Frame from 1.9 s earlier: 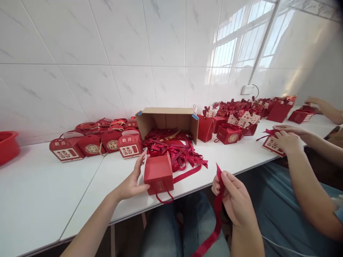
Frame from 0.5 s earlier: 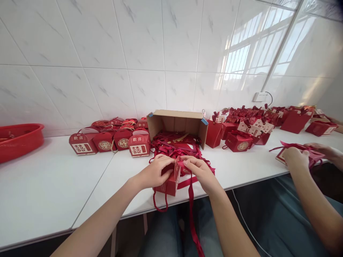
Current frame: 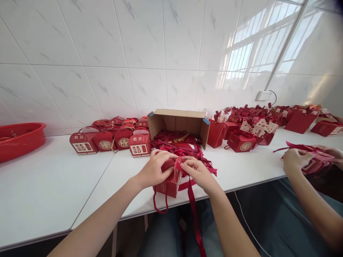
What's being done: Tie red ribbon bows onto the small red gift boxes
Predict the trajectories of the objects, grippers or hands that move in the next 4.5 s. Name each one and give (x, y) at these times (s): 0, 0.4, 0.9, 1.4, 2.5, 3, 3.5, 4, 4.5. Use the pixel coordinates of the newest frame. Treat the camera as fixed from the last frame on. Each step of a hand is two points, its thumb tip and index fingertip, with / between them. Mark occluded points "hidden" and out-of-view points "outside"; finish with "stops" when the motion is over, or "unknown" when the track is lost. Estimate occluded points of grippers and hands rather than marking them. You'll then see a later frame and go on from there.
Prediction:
red satin ribbon: (193, 207) (192, 205) (184, 168) (213, 182) (183, 181) (178, 168) (184, 172) (184, 165) (179, 162)
left hand: (174, 167)/(178, 160) (173, 160)/(175, 163) (171, 142)/(172, 138) (154, 163)/(153, 155) (154, 163)/(151, 158) (152, 163)/(146, 166) (149, 181)/(154, 186) (134, 157)/(141, 151) (132, 151)/(133, 153)
right hand: (180, 164)/(183, 174) (179, 163)/(181, 172) (177, 145)/(172, 149) (262, 137)/(242, 143) (162, 162)/(165, 168) (171, 147)/(170, 150) (190, 191)/(184, 182) (203, 174)/(204, 177) (215, 153)/(216, 155)

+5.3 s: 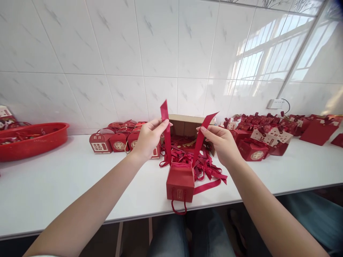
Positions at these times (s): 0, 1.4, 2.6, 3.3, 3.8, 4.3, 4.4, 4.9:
red satin ribbon: (197, 150) (180, 145) (181, 166) (183, 171) stops
left hand: (170, 121)/(172, 125) (175, 133)/(180, 132) (178, 169)/(175, 160) (181, 173)/(167, 171) (180, 173)/(166, 174) unknown
right hand: (201, 128)/(197, 129) (189, 140)/(179, 141) (185, 178)/(180, 161) (190, 171)/(191, 167) (195, 166)/(208, 174) (194, 166)/(197, 182) (195, 169)/(198, 180) (196, 167)/(202, 175)

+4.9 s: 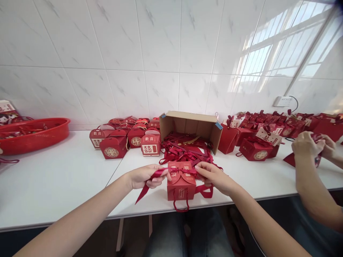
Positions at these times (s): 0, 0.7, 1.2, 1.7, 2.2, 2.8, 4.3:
red satin ribbon: (181, 171) (190, 165) (181, 164) (177, 168) (184, 157) (177, 166) (180, 171)
left hand: (170, 174)/(167, 182) (188, 167)/(189, 161) (176, 164)/(172, 157) (175, 165)/(168, 173) (184, 149)/(187, 145) (178, 168)/(175, 165) (176, 169)/(179, 168)
right hand: (195, 166)/(201, 174) (196, 164)/(192, 165) (184, 163)/(183, 167) (180, 164)/(180, 165) (179, 165)/(185, 176) (180, 165)/(179, 163) (185, 171)/(181, 170)

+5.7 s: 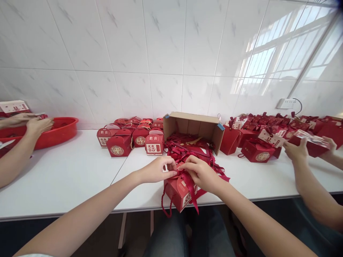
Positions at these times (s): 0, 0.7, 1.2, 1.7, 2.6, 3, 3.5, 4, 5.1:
left hand: (178, 172)/(176, 173) (175, 170)/(179, 170) (176, 178)/(177, 179) (181, 171)/(181, 172) (180, 171)/(173, 174) (183, 170)/(175, 169) (187, 167)/(179, 171) (186, 170)/(174, 171) (165, 157)/(164, 156)
right hand: (188, 169)/(177, 169) (192, 173)/(179, 175) (194, 176)/(180, 179) (193, 176)/(180, 179) (194, 174)/(180, 177) (192, 170)/(188, 164) (190, 163)/(192, 160) (193, 161)/(199, 159) (193, 198)/(187, 162)

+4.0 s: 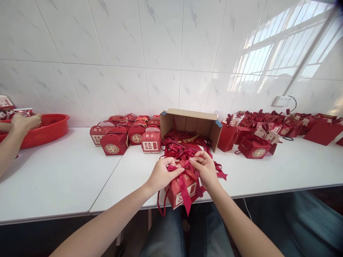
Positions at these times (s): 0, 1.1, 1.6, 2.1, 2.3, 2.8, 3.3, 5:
small red gift box: (181, 189) (179, 184) (247, 158) (323, 129) (235, 150) stops
red satin ribbon: (184, 168) (179, 170) (246, 147) outside (239, 145) stops
small red gift box: (151, 141) (151, 141) (151, 141) (151, 141) (151, 141) (151, 141) (153, 139) (173, 155)
left hand: (184, 169)/(171, 171) (162, 156)/(160, 155) (163, 158)/(162, 159) (162, 158)/(161, 158) (164, 160)/(163, 158) (170, 168)/(173, 166) (160, 145)/(146, 136) (171, 164)/(167, 146)
right hand: (190, 159)/(196, 158) (191, 198)/(184, 161) unknown

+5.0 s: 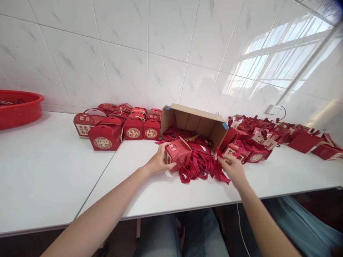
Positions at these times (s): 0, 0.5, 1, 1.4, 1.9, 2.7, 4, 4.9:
small red gift box: (177, 155) (177, 155) (176, 152) (178, 197) (185, 209) (199, 232) (208, 235) (207, 232)
red satin ribbon: (220, 156) (238, 182) (274, 234) (250, 234) (240, 237) (237, 247) (230, 241) (240, 246)
left hand: (174, 164)/(170, 144) (174, 164)/(170, 143) (175, 159)/(166, 136) (172, 221)/(167, 160) unknown

